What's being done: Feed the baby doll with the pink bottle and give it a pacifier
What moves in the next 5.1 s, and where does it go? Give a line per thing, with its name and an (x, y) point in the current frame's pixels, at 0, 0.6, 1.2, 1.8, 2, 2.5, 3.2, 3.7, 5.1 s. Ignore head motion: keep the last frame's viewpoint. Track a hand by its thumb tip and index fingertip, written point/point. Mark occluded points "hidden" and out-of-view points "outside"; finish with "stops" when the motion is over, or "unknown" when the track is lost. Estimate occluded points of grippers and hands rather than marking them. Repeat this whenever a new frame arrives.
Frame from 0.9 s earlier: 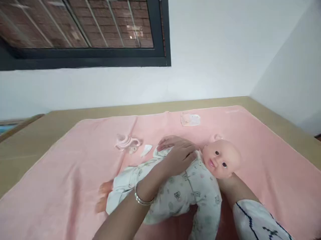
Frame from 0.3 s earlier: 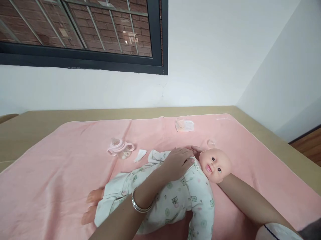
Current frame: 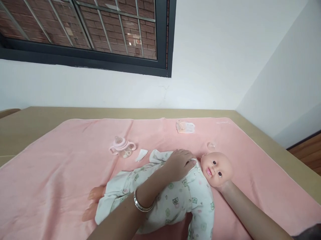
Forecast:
baby doll in white patterned onesie: (172, 189) (170, 185) (164, 189) (164, 189) (164, 189) (164, 189) (164, 189) (164, 189) (167, 185)
pink baby bottle with handles: (123, 147) (123, 147) (123, 147) (120, 151) (121, 151) (160, 131) (195, 137) stops
left hand: (194, 161)/(195, 164) (166, 197)/(175, 179) (163, 215)/(169, 202) (164, 214)/(169, 203) (162, 216)/(169, 203) (162, 220)/(169, 202) (159, 214)/(168, 201) (158, 214)/(168, 201) (181, 194)/(183, 172)

